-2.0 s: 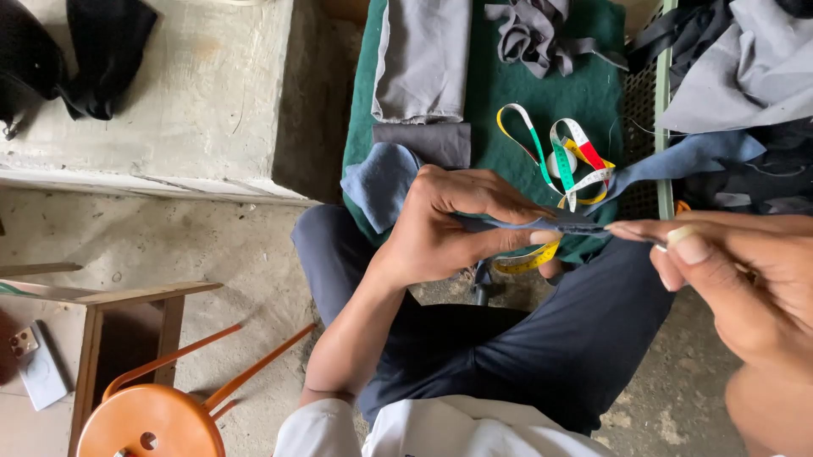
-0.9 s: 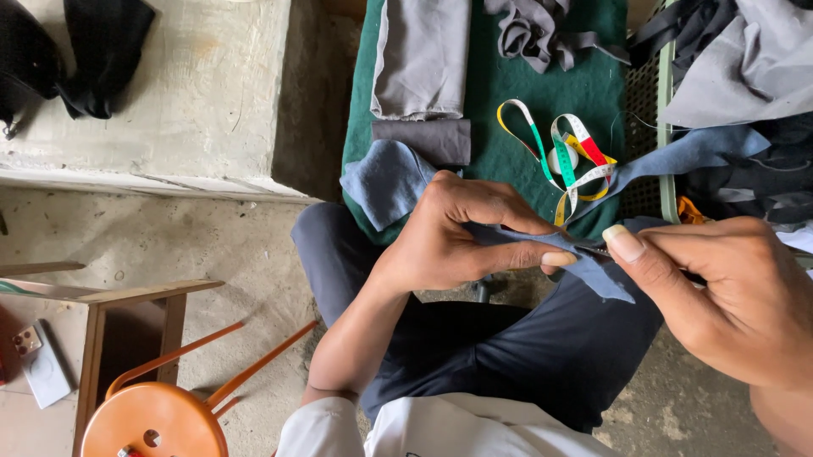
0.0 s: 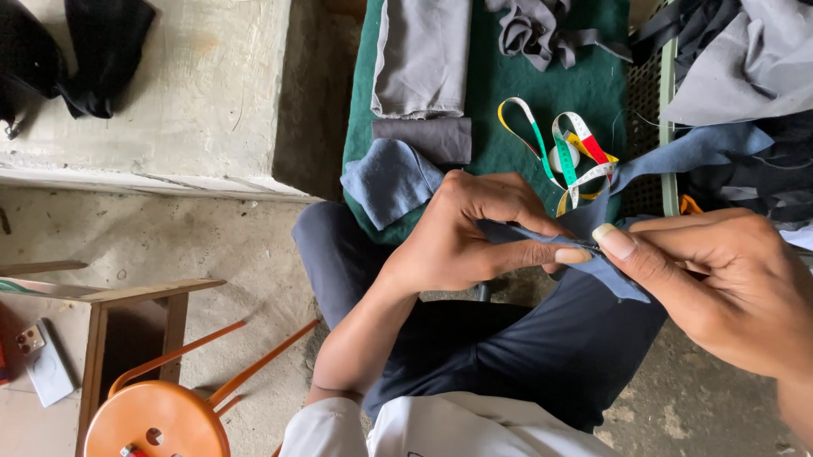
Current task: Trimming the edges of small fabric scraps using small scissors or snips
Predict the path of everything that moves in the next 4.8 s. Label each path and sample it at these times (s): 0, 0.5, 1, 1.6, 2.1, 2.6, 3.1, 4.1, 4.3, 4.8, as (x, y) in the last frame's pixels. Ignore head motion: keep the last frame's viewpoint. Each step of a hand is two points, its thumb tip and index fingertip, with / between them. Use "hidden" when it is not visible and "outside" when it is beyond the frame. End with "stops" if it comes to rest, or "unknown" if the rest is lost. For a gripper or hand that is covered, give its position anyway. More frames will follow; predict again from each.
metal thread snips: (594, 248) (634, 261) (633, 260) (626, 257) (621, 252) (618, 253) (616, 252) (600, 165) (576, 179) (560, 176)
larger blue fabric scrap: (565, 249) (564, 255) (563, 253) (559, 252) (556, 249) (553, 250) (551, 251) (482, 195) (448, 189) (460, 207)
small triangular blue offcut: hidden hidden hidden hidden hidden hidden hidden (549, 173) (538, 183) (501, 228)
left hand: (571, 262)/(574, 249) (569, 267)/(570, 248) (567, 267)/(567, 247) (562, 265)/(564, 243) (560, 263)/(561, 241) (563, 261)/(564, 240) (559, 256)/(560, 239) (477, 174)/(479, 172) (443, 173)/(446, 171) (458, 177)/(457, 177)
right hand: (602, 241)/(683, 304) (599, 248)/(679, 308) (600, 242)/(686, 306) (591, 245)/(655, 308) (592, 240)/(677, 291) (587, 240)/(660, 295) (584, 238)/(647, 295) (564, 169)/(571, 175) (545, 183)/(551, 189) (534, 179)/(534, 177)

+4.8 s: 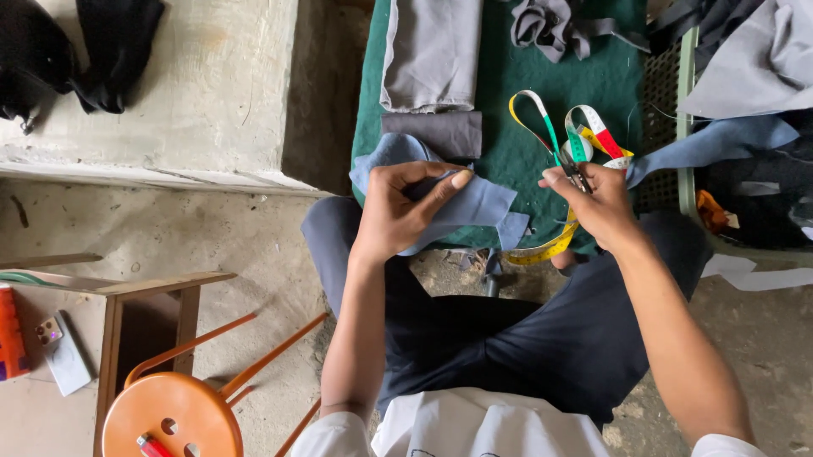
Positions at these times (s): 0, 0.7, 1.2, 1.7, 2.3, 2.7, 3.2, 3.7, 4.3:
metal thread snips: (573, 171) (579, 218) (580, 200) (608, 154) (638, 179) (664, 202) (628, 242) (656, 180) (649, 161)
larger blue fabric scrap: (470, 204) (507, 215) (521, 230) (553, 187) (522, 200) (522, 204) (511, 196) (527, 208) (517, 202)
left hand: (468, 174)/(467, 174) (522, 179)/(530, 158) (549, 181)/(566, 139) (543, 250)/(557, 285) (541, 199)/(547, 193) (567, 211)/(565, 253) (559, 220)/(559, 213) (579, 242)/(567, 249) (566, 235)/(557, 230)
right hand: (546, 174)/(545, 172) (535, 228)/(543, 217) (534, 202)/(540, 196) (566, 153)/(566, 159) (594, 168)/(589, 183) (632, 187)/(610, 204) (566, 233)/(576, 225) (608, 172)/(610, 195) (602, 149)/(603, 178)

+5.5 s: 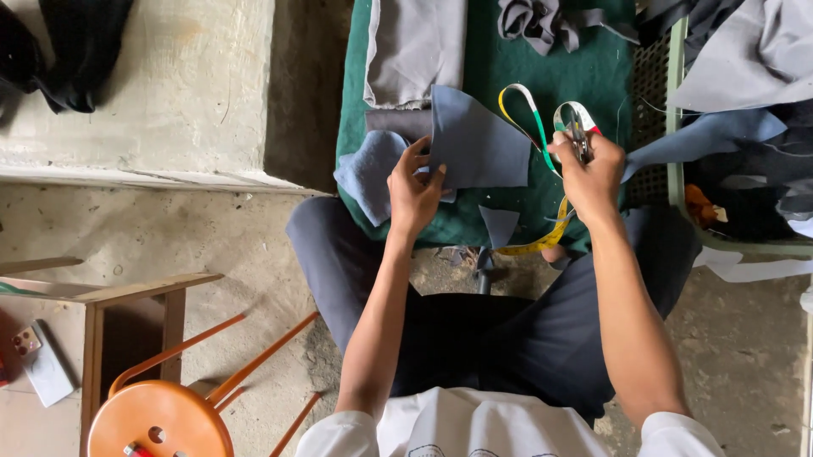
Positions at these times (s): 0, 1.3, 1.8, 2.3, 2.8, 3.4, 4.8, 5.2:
metal thread snips: (578, 137) (554, 172) (629, 207) (652, 231) (638, 251) (670, 303) (630, 329) (628, 323)
larger blue fabric scrap: (473, 143) (499, 166) (550, 237) (551, 240) (536, 247) (529, 276) (540, 295) (537, 299)
left hand: (441, 168)/(426, 138) (491, 175)/(468, 124) (558, 237)/(540, 241) (530, 231)/(489, 229) (577, 261)/(542, 200) (567, 285)/(529, 230) (589, 326)/(540, 271) (590, 325)/(537, 280)
right hand: (558, 136)/(559, 139) (521, 184)/(529, 174) (578, 216)/(578, 205) (593, 229)/(606, 238) (580, 241)/(589, 244) (661, 303)/(619, 254) (644, 345)/(607, 288) (644, 339)/(611, 285)

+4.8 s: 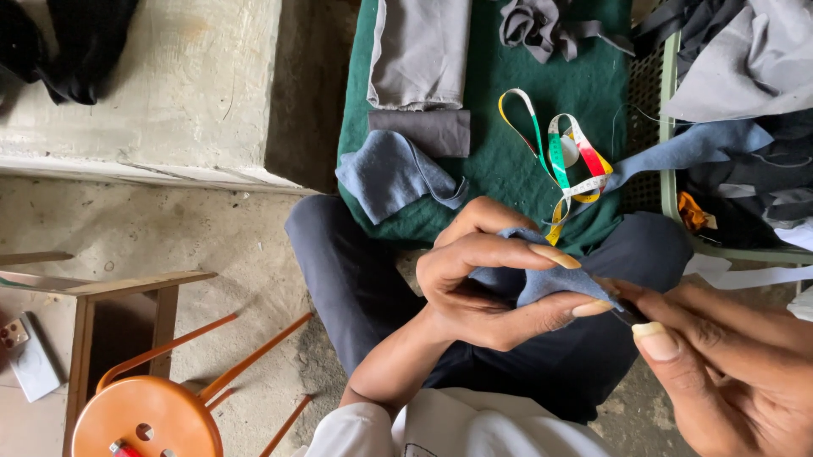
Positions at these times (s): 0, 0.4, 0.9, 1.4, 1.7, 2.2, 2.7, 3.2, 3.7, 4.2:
metal thread snips: (631, 314) (629, 309) (630, 306) (630, 304) (630, 304) (630, 303) (629, 298) (628, 291) stops
left hand: (593, 308)/(547, 251) (594, 306)/(545, 259) (598, 307)/(550, 252) (588, 302)/(543, 247) (591, 300)/(547, 249) (594, 301)/(546, 245) (599, 296)/(548, 242) (596, 296)/(553, 237) (601, 294)/(560, 237) (601, 293)/(560, 238)
right hand: (645, 329)/(609, 275) (644, 323)/(612, 272) (648, 320)/(613, 275) (648, 317)/(614, 269) (647, 321)/(613, 272) (649, 315)/(613, 272) (647, 309)/(613, 271) (642, 306)/(615, 260) stops

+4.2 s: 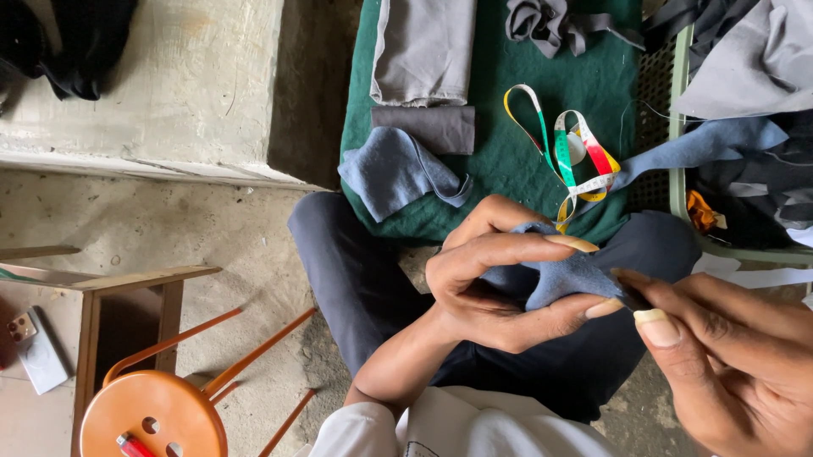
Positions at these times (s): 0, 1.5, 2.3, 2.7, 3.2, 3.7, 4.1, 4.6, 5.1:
metal thread snips: (635, 298) (644, 291) (645, 289) (651, 284) (692, 298) (668, 288) (645, 286) (642, 281) (638, 274)
larger blue fabric scrap: (560, 274) (571, 267) (570, 266) (573, 261) (573, 251) (568, 261) (571, 263) (567, 257) (567, 252)
left hand: (607, 303)/(566, 245) (617, 298)/(583, 226) (619, 303)/(584, 225) (616, 292)/(585, 223) (610, 276)/(584, 211) (603, 285)/(574, 226) (606, 287)/(583, 228) (607, 282)/(583, 218) (606, 279)/(581, 211)
right hand: (652, 314)/(618, 268) (664, 301)/(620, 274) (659, 299)/(626, 273) (668, 304)/(625, 272) (633, 270)/(645, 285) (711, 297)/(629, 257) (666, 281)/(628, 304) (664, 270)/(660, 326) (662, 271)/(626, 282)

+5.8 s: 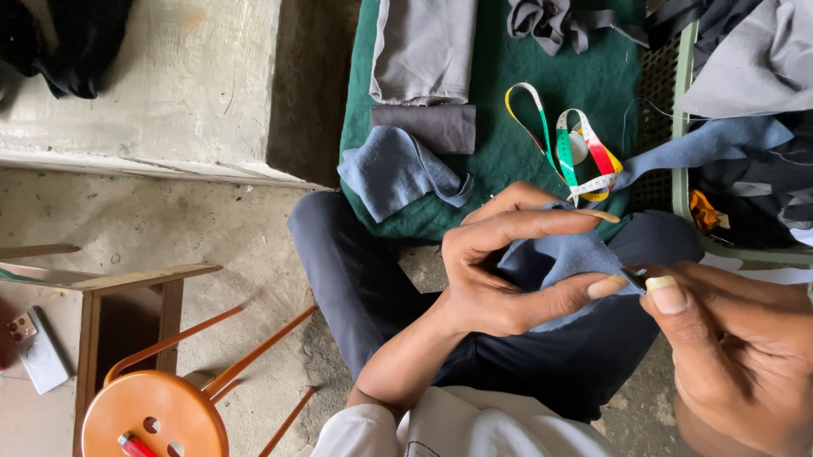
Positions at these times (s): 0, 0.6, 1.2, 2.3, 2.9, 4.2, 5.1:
larger blue fabric scrap: (572, 260) (573, 263) (572, 265) (576, 264) (578, 266) (583, 271) (586, 273)
left hand: (612, 285)/(588, 220) (613, 294)/(594, 222) (611, 296)/(590, 225) (615, 290)/(602, 219) (619, 295)/(603, 219) (626, 297)/(618, 227) (625, 302)/(618, 229)
right hand: (662, 281)/(631, 288) (661, 279)/(626, 267) (660, 282)/(634, 290) (669, 278)/(641, 330) (665, 279)/(636, 279) (666, 278)/(627, 312) (669, 276)/(653, 340)

